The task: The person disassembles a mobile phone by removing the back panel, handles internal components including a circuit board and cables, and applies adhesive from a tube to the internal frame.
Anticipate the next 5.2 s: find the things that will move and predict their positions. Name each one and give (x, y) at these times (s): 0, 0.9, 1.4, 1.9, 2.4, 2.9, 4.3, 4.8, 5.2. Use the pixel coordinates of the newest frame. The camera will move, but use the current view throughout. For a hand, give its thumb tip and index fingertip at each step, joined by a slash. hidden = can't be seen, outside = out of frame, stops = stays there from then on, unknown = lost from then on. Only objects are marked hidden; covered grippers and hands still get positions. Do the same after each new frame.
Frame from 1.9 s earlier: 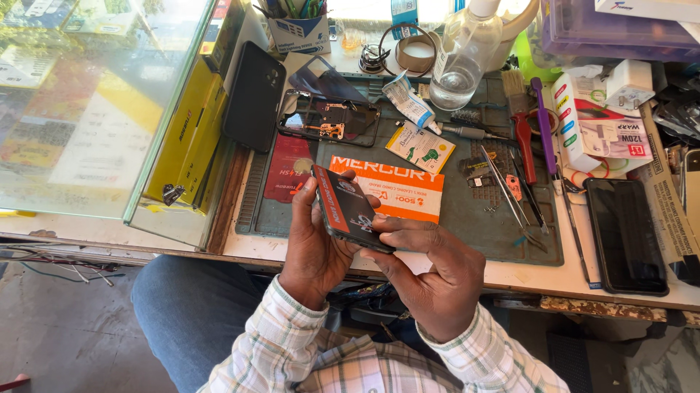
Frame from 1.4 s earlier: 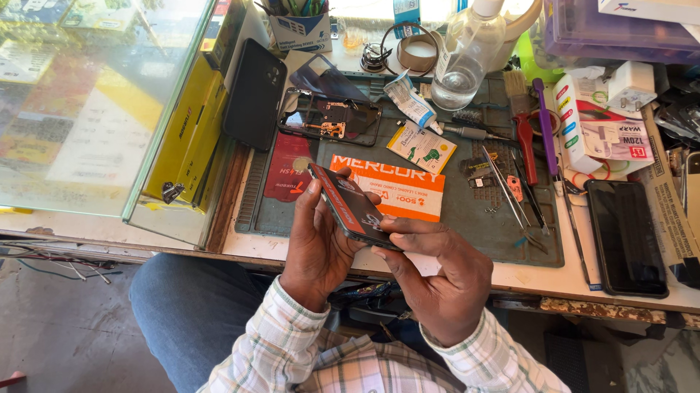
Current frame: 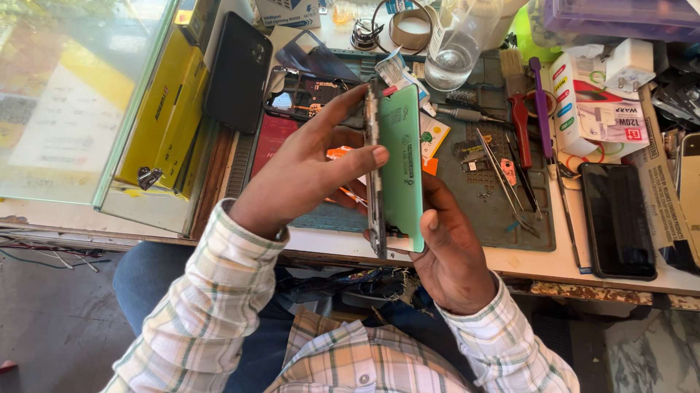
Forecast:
gray phone frame: (375, 175) (349, 178) (322, 176) (275, 215) (287, 231) (289, 231) (312, 220) (342, 256) (346, 263)
phone display panel with green back: (402, 166) (378, 170) (391, 182) (400, 171) (375, 175) (370, 181) stops
small thin metal blade: hidden hidden hidden hidden hidden hidden (344, 274) (273, 304) (270, 300)
left hand: (378, 159)/(362, 90) (338, 161)/(345, 94) (325, 159)/(316, 105) (240, 195)/(275, 153) (240, 214)/(290, 175) (237, 215)/(294, 181) (274, 208)/(322, 184) (314, 230)/(354, 234) (322, 240)/(352, 225)
right hand: (434, 213)/(403, 169) (400, 223)/(388, 179) (425, 208)/(400, 182) (435, 166)/(412, 146) (394, 179)/(412, 158) (552, 208)/(555, 199) (360, 273)/(355, 264) (295, 306)/(282, 295) (294, 299)/(275, 292)

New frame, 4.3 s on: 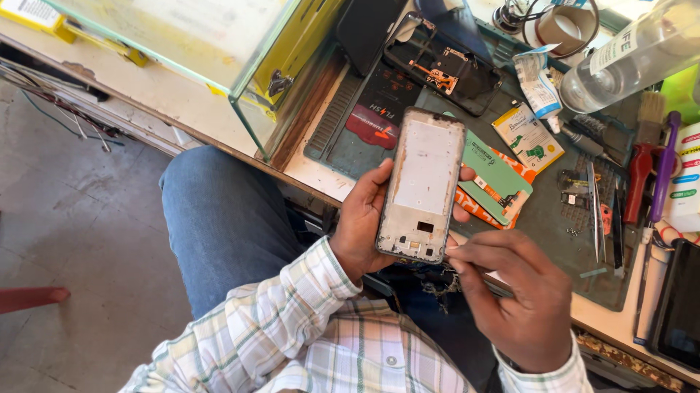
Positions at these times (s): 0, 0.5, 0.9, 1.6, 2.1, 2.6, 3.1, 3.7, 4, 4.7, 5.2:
gray phone frame: (422, 186) (430, 234) (429, 242) (426, 243) (428, 244) stops
small thin metal blade: (444, 254) (371, 255) (363, 249) (370, 244) (375, 241) hidden hidden hidden hidden hidden hidden
left hand: (389, 158)/(449, 154) (413, 197)/(451, 217) (416, 210)/(450, 208) (419, 202)/(452, 218) (416, 204)/(451, 209) (421, 207)/(453, 217) (417, 215)/(452, 223) (424, 210)/(452, 219) (418, 209)/(451, 221) (419, 209)/(451, 213) (420, 207)/(449, 221)
right hand: (460, 260)/(464, 249) (394, 267)/(391, 251) (386, 259)/(376, 244) (391, 254)/(381, 246) (395, 247)/(388, 238) (393, 254)/(383, 246) (398, 256)/(384, 244) (395, 259)/(382, 248) stops

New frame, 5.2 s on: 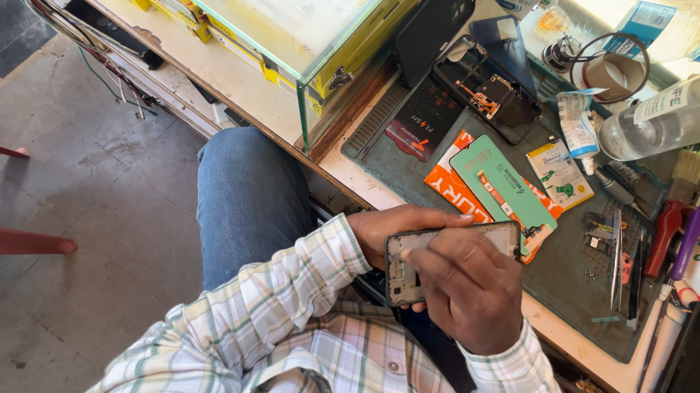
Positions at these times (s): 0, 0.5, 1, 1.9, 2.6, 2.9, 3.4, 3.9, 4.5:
gray phone frame: (452, 262) (452, 263) (451, 261) (458, 259) (490, 202) (517, 202) (521, 224) (485, 255) (453, 268)
small thin metal blade: hidden hidden hidden hidden (524, 279) (552, 281) (547, 279) (549, 285) (531, 285)
left hand: (449, 220)/(474, 238) (444, 222)/(475, 230) (443, 229)/(473, 227) (457, 217)/(483, 228) (452, 171)/(517, 166) (503, 206)/(500, 142) (526, 264)/(509, 160) (505, 306)/(501, 212) (469, 310)/(466, 232)
right hand: (422, 266)/(415, 256) (425, 260)/(421, 251) (424, 261)/(419, 252) (457, 261)/(461, 256) (538, 297)/(541, 282) (553, 293)/(563, 272) (554, 295)/(559, 275) (558, 301)/(558, 285) (540, 298)/(548, 290)

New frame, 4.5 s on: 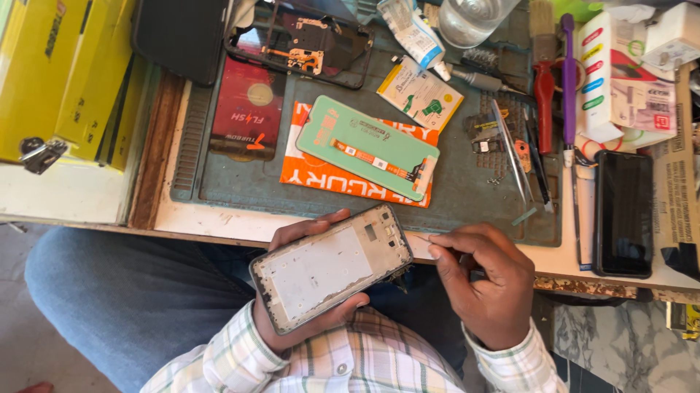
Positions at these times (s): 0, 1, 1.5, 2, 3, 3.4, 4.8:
small thin metal blade: (422, 238) (398, 222) (398, 229) (407, 248) (400, 229) (394, 230) (409, 248)
right hand: (435, 247)/(438, 236) (413, 227)/(407, 215) (416, 235)/(409, 223) (418, 243)/(412, 232) (413, 224)/(407, 214) (405, 230)/(401, 219) (421, 247)/(414, 242)

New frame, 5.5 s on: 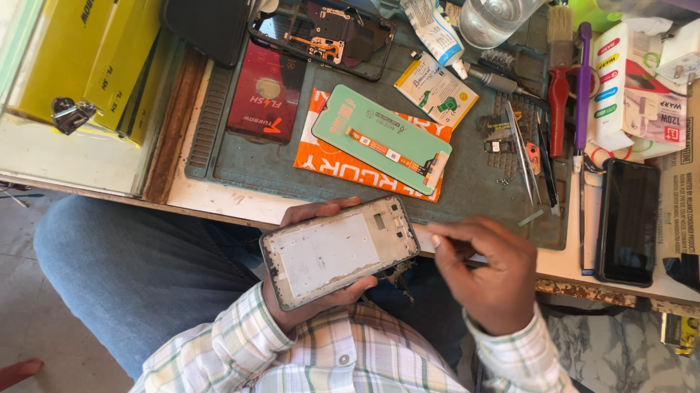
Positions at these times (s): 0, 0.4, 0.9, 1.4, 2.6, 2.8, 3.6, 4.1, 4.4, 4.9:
small thin metal blade: (422, 231) (419, 243) (418, 243) (416, 242) (399, 216) (389, 216) hidden hidden hidden hidden
right hand: (437, 237)/(435, 225) (426, 244)/(427, 236) (427, 249)/(430, 239) (424, 246)/(425, 235) (408, 222)/(414, 216) (400, 224)/(406, 220) (378, 227)/(382, 225) (366, 232)/(374, 230) (363, 239)/(369, 235) (325, 259)/(330, 250)

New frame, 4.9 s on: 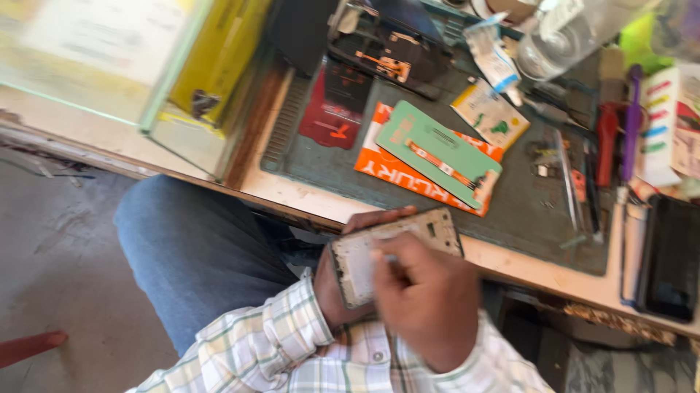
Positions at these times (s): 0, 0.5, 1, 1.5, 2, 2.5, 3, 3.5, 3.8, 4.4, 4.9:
gray phone frame: (396, 255) (393, 257) (394, 257) (394, 260) (393, 258) (394, 258) (398, 248) (392, 277) (391, 267) (404, 272) (406, 267)
small thin metal blade: hidden (372, 240) (374, 254) (447, 218) (460, 226) (473, 234) (486, 242) (481, 286) (398, 296) (382, 274) hidden
left hand: (409, 291)/(394, 211) (410, 295)/(397, 222) (405, 292)/(393, 219) (421, 295)/(395, 214) (413, 300)/(391, 216) (415, 294)/(394, 216) (415, 294)/(410, 219) (362, 237)/(433, 264) (365, 221)/(429, 258) (373, 242)/(409, 273) (378, 230)/(419, 253)
right hand: (378, 254)/(383, 246) (374, 252)/(380, 250) (366, 255)/(371, 247) (448, 224)/(450, 225) (414, 243)/(417, 238) (407, 249)/(410, 252) (506, 258)/(507, 249) (497, 294)/(499, 280) (419, 305)/(421, 292) (393, 283)/(394, 272) (368, 316)/(374, 308)

